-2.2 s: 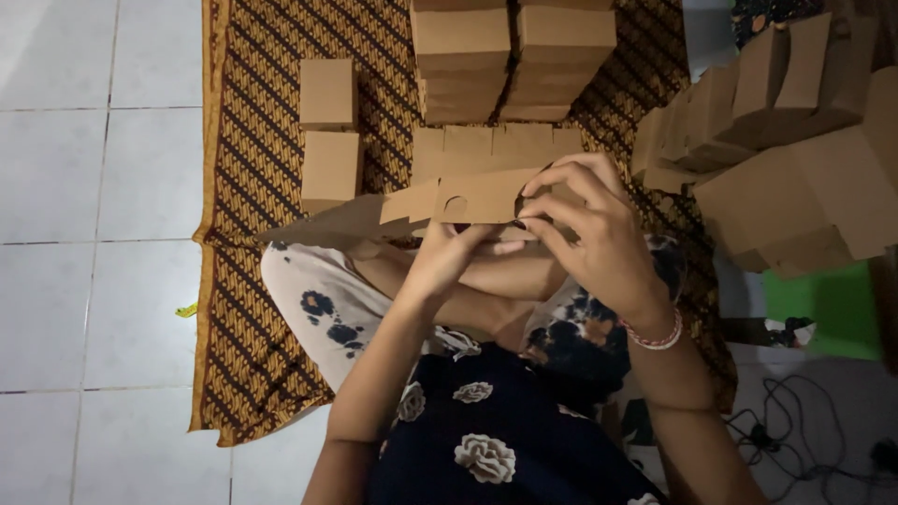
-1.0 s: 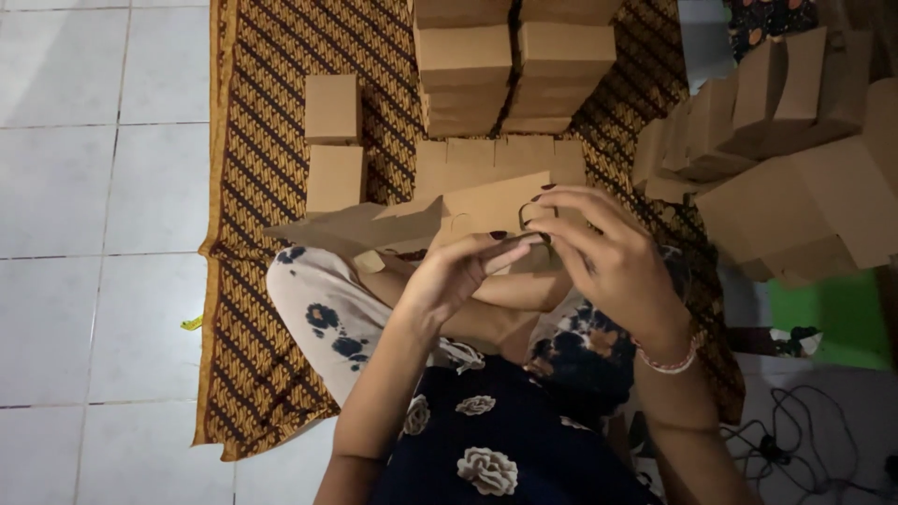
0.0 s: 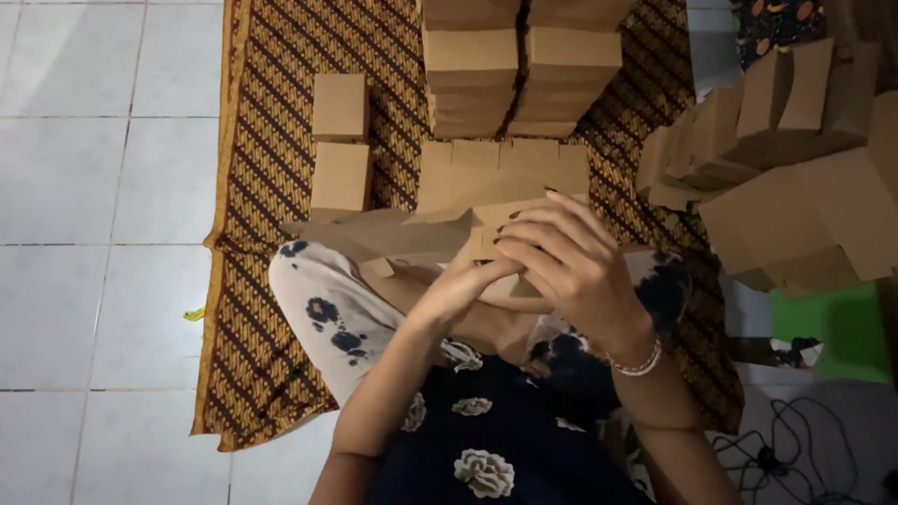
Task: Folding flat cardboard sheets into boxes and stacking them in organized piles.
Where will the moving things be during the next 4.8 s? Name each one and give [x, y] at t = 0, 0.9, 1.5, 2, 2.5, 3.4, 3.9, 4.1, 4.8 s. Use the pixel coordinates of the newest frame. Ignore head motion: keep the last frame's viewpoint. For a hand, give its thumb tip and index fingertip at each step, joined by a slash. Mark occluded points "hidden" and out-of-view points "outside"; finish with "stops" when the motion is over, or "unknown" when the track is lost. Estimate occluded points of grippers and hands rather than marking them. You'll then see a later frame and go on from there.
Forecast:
brown cardboard box with scalloped flap: [470, 236] [507, 232] [504, 231] [506, 208] [502, 222] [494, 224] stops
left hand: [526, 266]/[526, 239] [453, 219]/[474, 228] [451, 211]/[469, 207] [505, 219]/[502, 210] [507, 230]/[504, 213] [426, 247]/[448, 228] [409, 253]/[430, 236] stops
right hand: [506, 248]/[500, 240] [561, 215]/[548, 232] [560, 212]/[547, 228] [563, 201]/[561, 205] [544, 208]/[543, 208] [545, 197]/[542, 196] [537, 195]/[532, 194] [535, 193]/[530, 194] [528, 198]/[527, 200]

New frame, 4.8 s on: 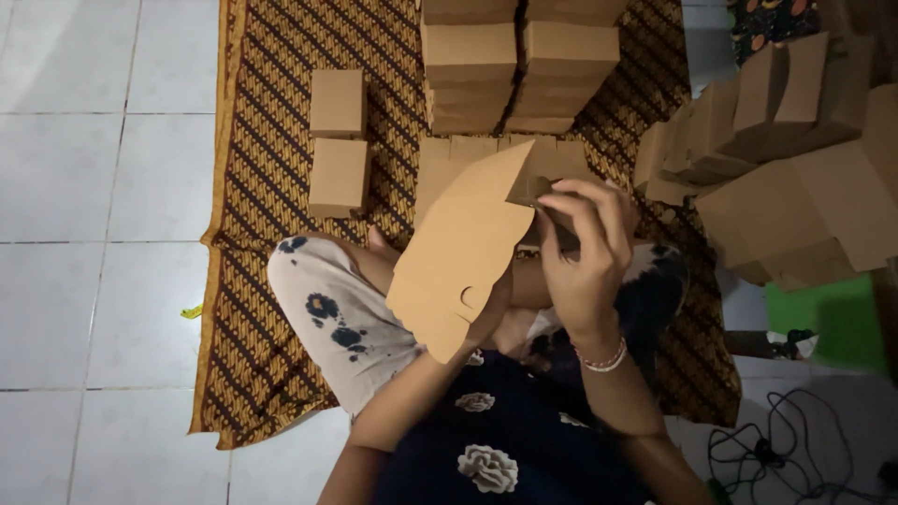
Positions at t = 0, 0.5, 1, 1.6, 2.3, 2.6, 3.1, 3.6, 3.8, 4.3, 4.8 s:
brown cardboard box with scalloped flap: [494, 222] [496, 224] [495, 226] [491, 211] [499, 235] [510, 259] [510, 260] [502, 250] [502, 242] [501, 243] [491, 223]
left hand: [413, 248]/[432, 234] [444, 241]/[461, 229] [508, 229]/[522, 214] [485, 231]/[495, 211] [519, 262]/[516, 235] [511, 243]/[515, 246] [482, 238]/[485, 272] [483, 240]/[483, 232] [497, 243]/[493, 225] [515, 250]/[515, 229] [512, 246]/[508, 226]
right hand: [537, 199]/[537, 201] [546, 200]/[541, 204] [537, 209]/[538, 220] [542, 237]/[531, 226] [521, 231]/[509, 232] [531, 217]/[533, 220] [533, 230]/[536, 235] [542, 224]/[552, 226] [536, 227]/[549, 229] [537, 229]/[548, 233] [530, 232]/[536, 237]

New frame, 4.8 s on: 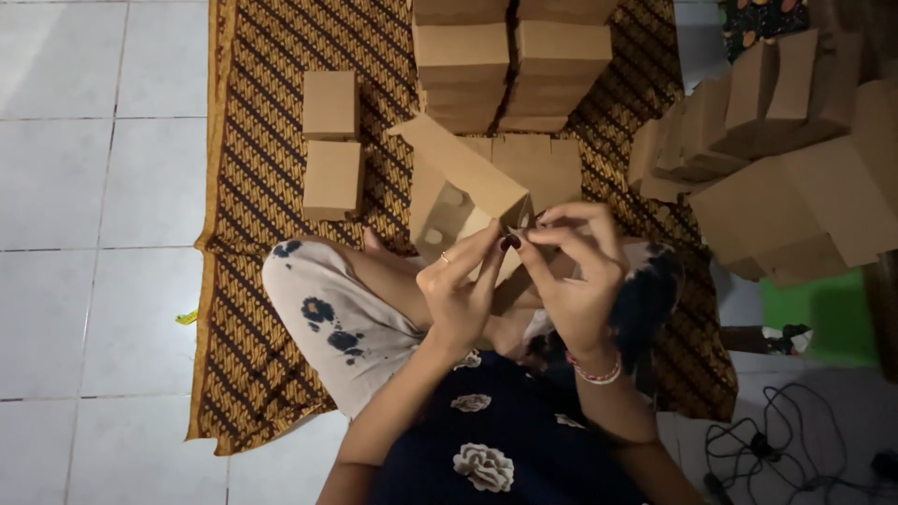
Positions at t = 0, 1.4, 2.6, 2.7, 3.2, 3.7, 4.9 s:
brown cardboard box with scalloped flap: [480, 217] [451, 227] [523, 208] [527, 206] [537, 203] [498, 202] [495, 232]
left hand: [502, 241]/[497, 220] [508, 254]/[488, 205] [461, 244]/[429, 226] [462, 239]/[425, 217] [454, 225]/[451, 212] [438, 217]/[440, 178] [429, 212]/[443, 193]
right hand: [519, 226]/[525, 232] [501, 222]/[500, 211] [619, 203]/[626, 204] [629, 201]/[640, 202] [646, 204]/[656, 202] [584, 219]/[614, 197] [534, 202]/[507, 189]

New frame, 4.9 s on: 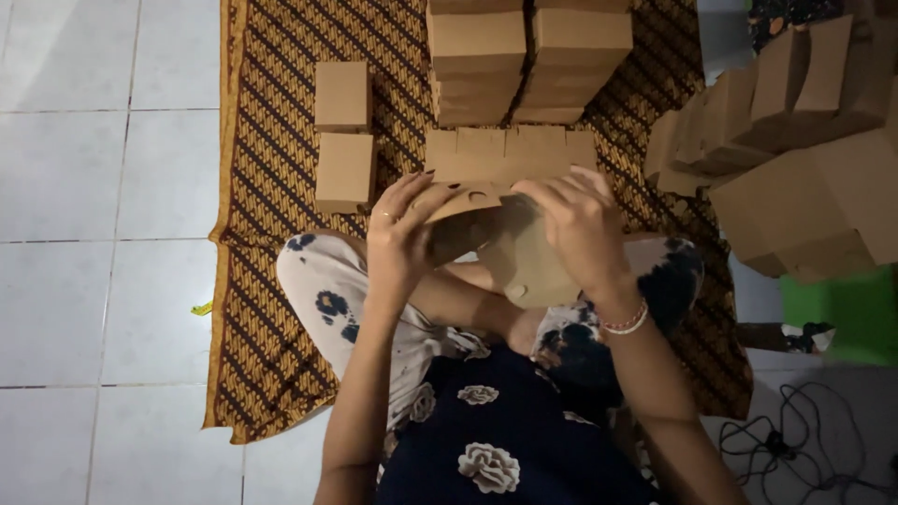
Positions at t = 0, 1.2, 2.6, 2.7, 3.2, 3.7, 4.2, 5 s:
brown cardboard box with scalloped flap: [505, 227] [501, 231] [492, 209] [492, 209] [492, 209] [490, 206] stops
left hand: [438, 207]/[452, 189] [474, 209]/[475, 180] [495, 217]/[506, 216] [500, 211]/[511, 223] [500, 210]/[507, 202] [495, 209]/[499, 194] [489, 210]/[503, 226] [500, 213]/[509, 222]
right hand: [544, 198]/[517, 184] [505, 200]/[505, 194] [517, 190]/[527, 194] [517, 189]/[527, 193] [516, 192]/[527, 198] [512, 188]/[523, 193] [508, 194]/[519, 197] [517, 195]/[519, 178]

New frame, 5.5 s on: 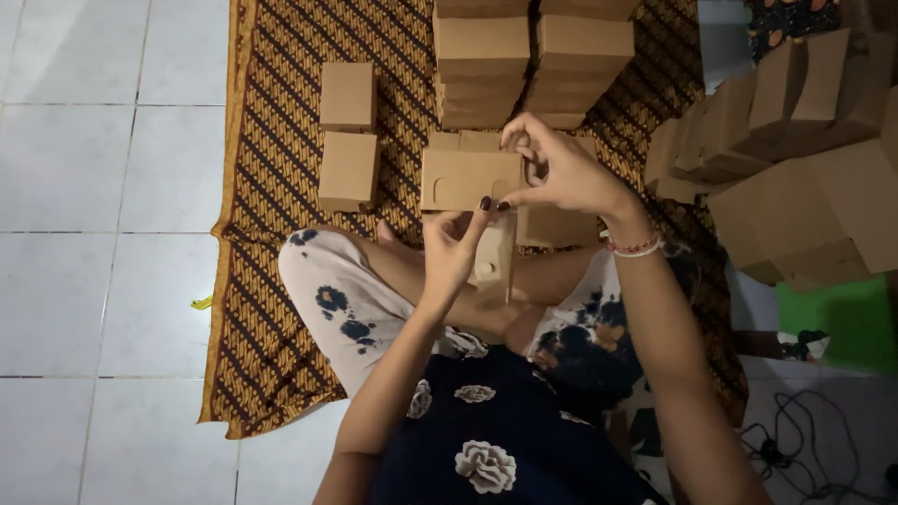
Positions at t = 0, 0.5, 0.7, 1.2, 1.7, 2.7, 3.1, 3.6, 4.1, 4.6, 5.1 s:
brown cardboard box with scalloped flap: [477, 203] [432, 190] [424, 186] [418, 190] [420, 191] [465, 227] [458, 221] [458, 218] [460, 219] [463, 215] [461, 210]
left hand: [490, 200]/[488, 238] [442, 194]/[445, 190] [433, 191]/[437, 187] [423, 194]/[425, 190] [425, 189]/[419, 184] [500, 217]/[504, 212] [491, 208]/[501, 209] [492, 207]/[500, 208] [495, 207]/[505, 207] [497, 205]/[497, 194] [493, 196]/[495, 205]
right hand: [507, 194]/[506, 137] [505, 197]/[498, 163] [497, 225]/[498, 199] [503, 226]/[509, 224] [505, 210]/[508, 210] [502, 187]/[515, 190] [496, 191]/[510, 193] [502, 190]/[517, 194] [506, 191]/[520, 191] [508, 189]/[522, 192] [507, 193]/[518, 198]

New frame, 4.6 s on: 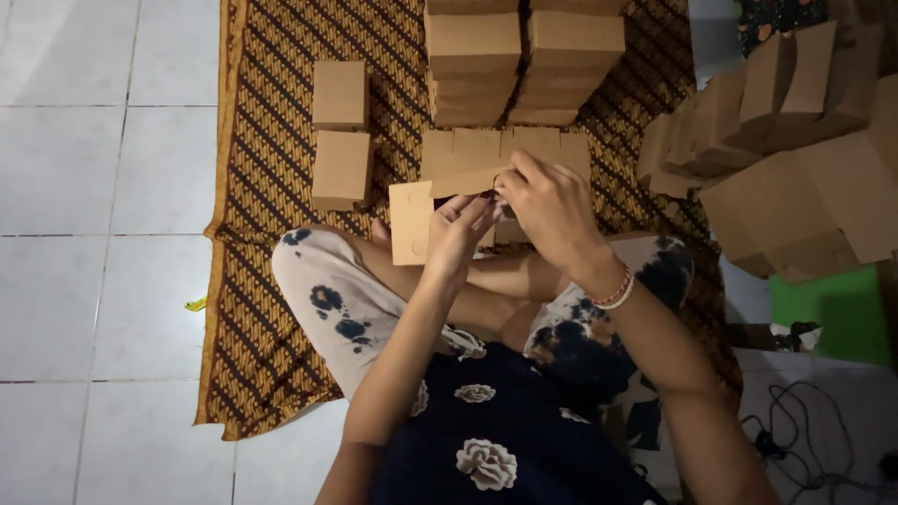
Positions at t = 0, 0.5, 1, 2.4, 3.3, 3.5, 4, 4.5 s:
brown cardboard box with scalloped flap: [455, 210] [453, 205] [452, 191] [475, 202] [484, 180] [483, 186] [486, 194] [478, 197]
left hand: [488, 200]/[489, 190] [484, 191]/[487, 200] [458, 181]/[461, 192] [400, 194]/[405, 189] [345, 235]/[339, 192] [396, 246]/[380, 197] [408, 245]/[385, 183] [383, 242]/[412, 224]
right hand: [499, 184]/[513, 186] [497, 187]/[509, 192] [552, 175]/[564, 131] [538, 186]/[529, 155] [574, 176]/[587, 135] [569, 184]/[579, 143] [566, 186]/[593, 151] [569, 202]/[574, 165]

